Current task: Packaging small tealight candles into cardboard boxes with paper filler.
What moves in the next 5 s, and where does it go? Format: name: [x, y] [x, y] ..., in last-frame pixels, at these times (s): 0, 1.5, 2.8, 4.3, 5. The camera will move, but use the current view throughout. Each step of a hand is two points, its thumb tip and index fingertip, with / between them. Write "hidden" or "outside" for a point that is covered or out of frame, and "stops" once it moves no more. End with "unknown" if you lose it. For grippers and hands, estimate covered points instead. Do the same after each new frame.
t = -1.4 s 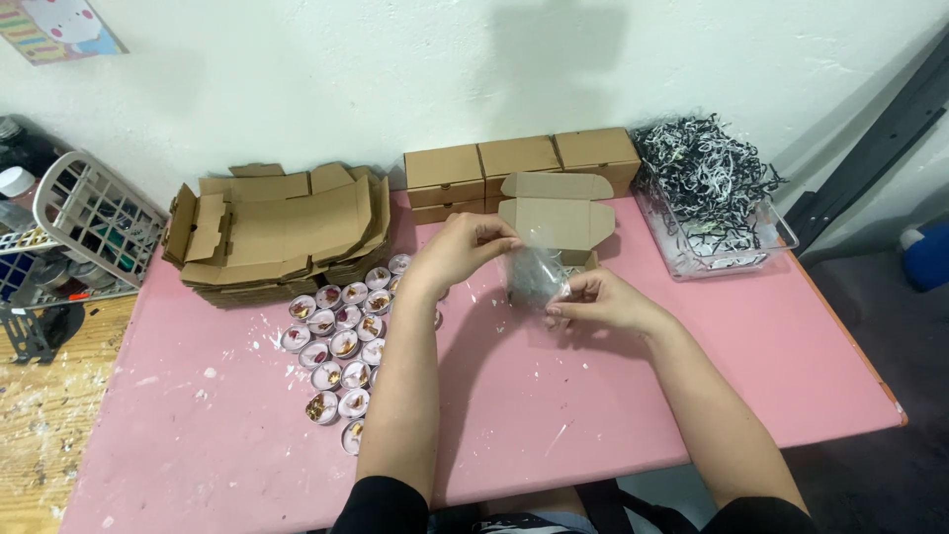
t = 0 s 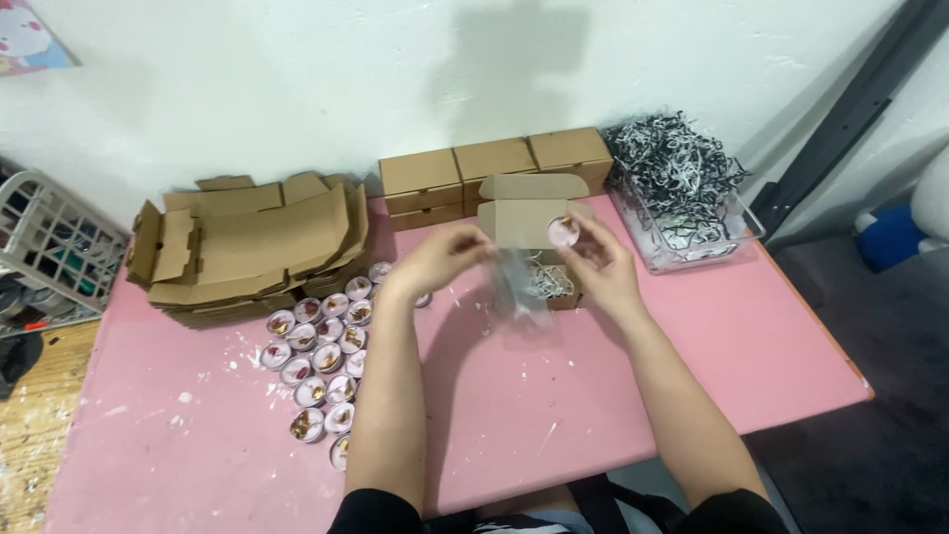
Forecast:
clear plastic bag: [517, 289] [546, 274] [523, 273] stops
pink tealight candle: [564, 231] [549, 266] [525, 270] stops
left hand: [492, 251]/[491, 252] [537, 255]/[539, 249] [498, 263]/[487, 270] [528, 313]/[477, 242] [520, 300]/[469, 241]
right hand: [559, 253]/[565, 214] [564, 265]/[558, 236] [550, 263]/[548, 253] [558, 254]/[567, 232] [530, 282]/[559, 216]

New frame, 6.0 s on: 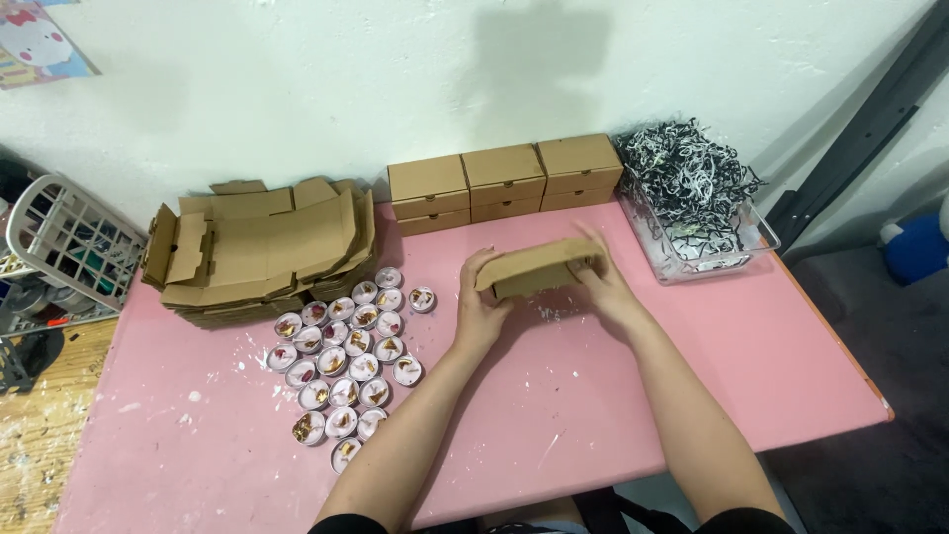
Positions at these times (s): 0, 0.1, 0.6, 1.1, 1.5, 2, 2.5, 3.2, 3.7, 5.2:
small cardboard box: [537, 268] [534, 263] [530, 255] [530, 253] [524, 254] [526, 254] [530, 260] [540, 262] [536, 258] [435, 162]
foldable cardboard box: [259, 240] [259, 240] [259, 240] [259, 240] [259, 240] [259, 240] [259, 240] [259, 240] [259, 240] [284, 239]
left hand: [513, 299]/[495, 253] [508, 297]/[485, 246] [504, 277]/[473, 237] [510, 280]/[473, 238] [506, 278]/[470, 240] [505, 275]/[473, 239] [506, 276]/[481, 241] [512, 283]/[471, 235] [534, 297]/[482, 233] [381, 220]/[370, 219]
right hand: [566, 258]/[565, 226] [562, 260]/[579, 217] [549, 261]/[591, 208] [549, 263]/[565, 219] [548, 265]/[565, 225] [575, 249]/[568, 231] [580, 248]/[569, 236] [560, 265]/[569, 229] [575, 253]/[574, 225] [395, 264]/[386, 233]

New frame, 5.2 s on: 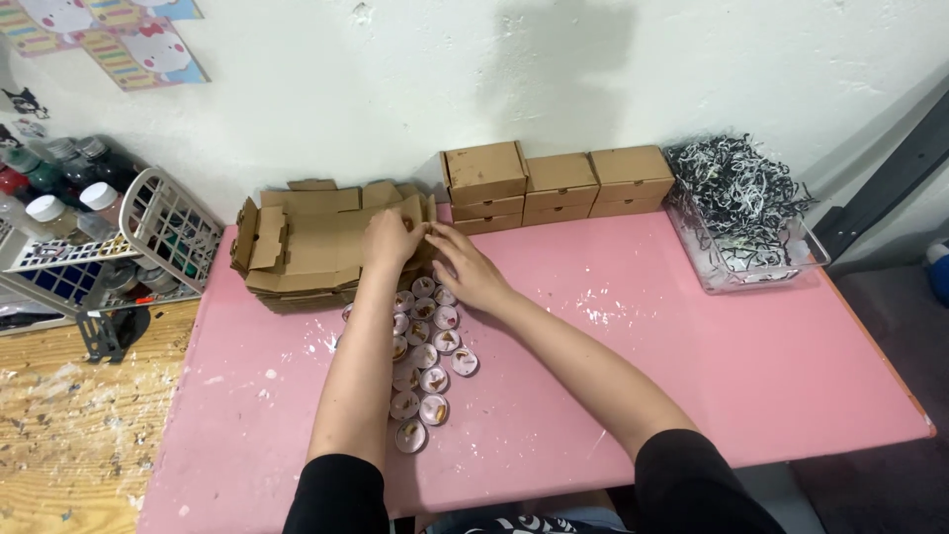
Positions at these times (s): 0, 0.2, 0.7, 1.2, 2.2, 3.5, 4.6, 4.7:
foldable cardboard box: [329, 237] [331, 234] [440, 192] [614, 227] [608, 298] [584, 291] [602, 283] [600, 283]
left hand: [422, 221]/[410, 220] [415, 215]/[407, 219] [461, 203]/[459, 205] [568, 260]/[556, 231] [587, 345]/[561, 268] [581, 314]/[537, 257] [592, 329]/[577, 274] [588, 324]/[578, 285]
right hand: [435, 266]/[428, 234] [437, 266]/[433, 235] [412, 265]/[441, 208] [646, 238]/[647, 234] [643, 266]/[671, 241] [665, 354]/[629, 270] [647, 268]/[613, 259] [640, 283]/[622, 260]

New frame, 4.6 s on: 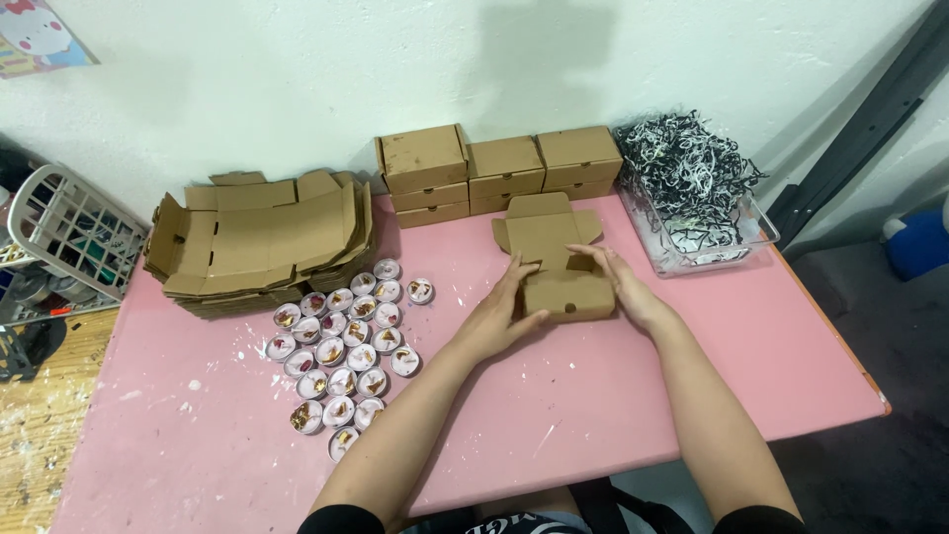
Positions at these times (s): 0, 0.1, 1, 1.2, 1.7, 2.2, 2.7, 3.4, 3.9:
clump of shredded paper: hidden hidden hidden [703, 241] [705, 233] [710, 211] [678, 195] [578, 249] [563, 283]
left hand: [549, 317]/[533, 262] [545, 312]/[535, 273] [535, 304]/[534, 303] [530, 301]/[529, 283] [597, 293]/[593, 269] [697, 243]/[705, 167] [651, 200]/[659, 188] [561, 256]/[568, 235] [540, 269]/[550, 254]
right hand: [601, 254]/[569, 246] [596, 268]/[578, 247] [569, 316]/[576, 311] [601, 258]/[598, 238] [672, 237]/[717, 206] [699, 211]/[708, 185] [674, 234]/[685, 177] [592, 255]/[587, 228] [578, 293]/[563, 265]

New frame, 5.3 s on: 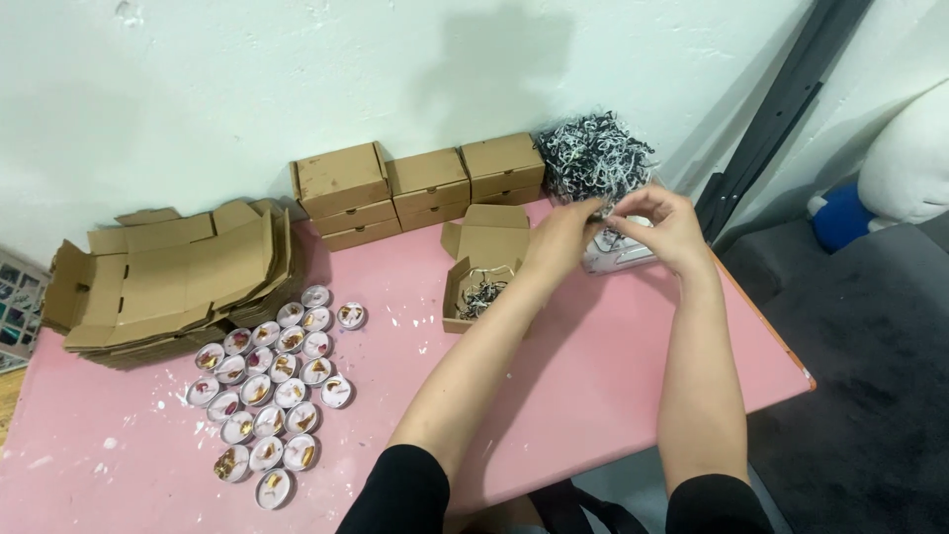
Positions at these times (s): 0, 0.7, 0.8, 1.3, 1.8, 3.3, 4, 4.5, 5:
small tuft of shredded paper: [605, 217] [498, 205] [483, 216] [486, 241] [480, 272] [504, 293] hidden hidden hidden
clear plastic bag: hidden hidden hidden hidden hidden [615, 239] [599, 176] [472, 247] [451, 315]
left hand: [601, 225]/[605, 206] [488, 203]/[493, 200] [472, 211]/[477, 210] [482, 240]/[484, 237] [465, 265]/[465, 254] [489, 309]/[494, 298] [505, 279]/[489, 245] [442, 267]/[434, 252] [438, 298]/[438, 285]
right hand: [611, 225]/[614, 212] [658, 198]/[657, 196] [661, 199]/[664, 184] [546, 240]/[538, 196] [511, 292]/[506, 278] [603, 253]/[627, 237] [607, 198]/[616, 192] [499, 259]/[492, 257] [465, 307]/[467, 307]

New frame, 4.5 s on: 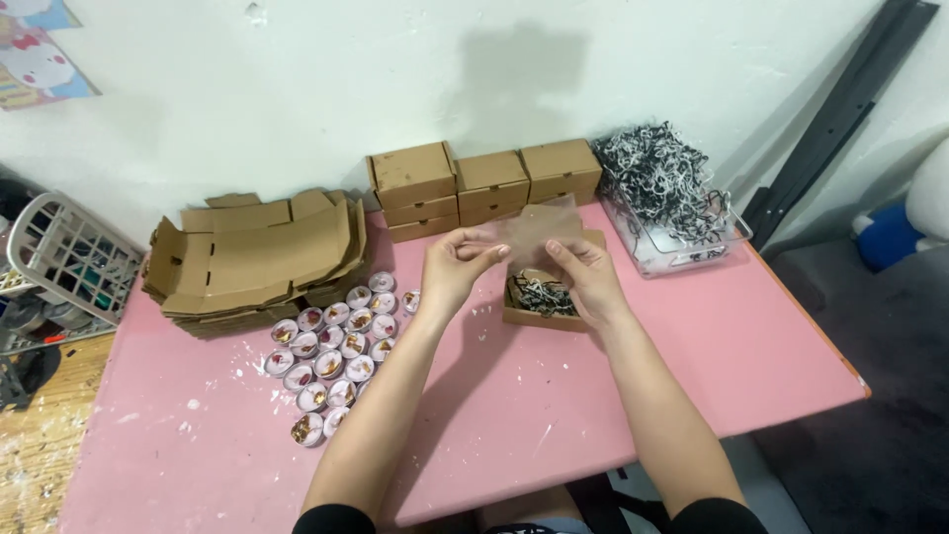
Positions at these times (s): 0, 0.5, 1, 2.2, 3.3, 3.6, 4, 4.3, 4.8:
clear plastic bag: [529, 234] [509, 295] [520, 318] [440, 228] [461, 252] [469, 280] [501, 333] [519, 324] [524, 323]
pink tealight candle: [404, 359] [404, 359] [404, 359] [404, 359] [407, 359] [516, 257] [532, 250] [522, 271] [521, 283]
left hand: [501, 251]/[494, 238] [502, 276]/[503, 263] [500, 282]/[503, 271] [431, 231]/[420, 229] [452, 249]/[438, 244] [448, 248]/[439, 252] [489, 292]/[488, 295] [514, 307]/[513, 301] [519, 301]/[515, 296]
right hand: [555, 247]/[548, 245] [520, 291]/[521, 291] [517, 304]/[512, 265] [445, 389]/[440, 346] [416, 384]/[415, 352] [516, 282]/[519, 250] [541, 270]/[534, 233] [540, 283]/[529, 255] [538, 289]/[523, 281]

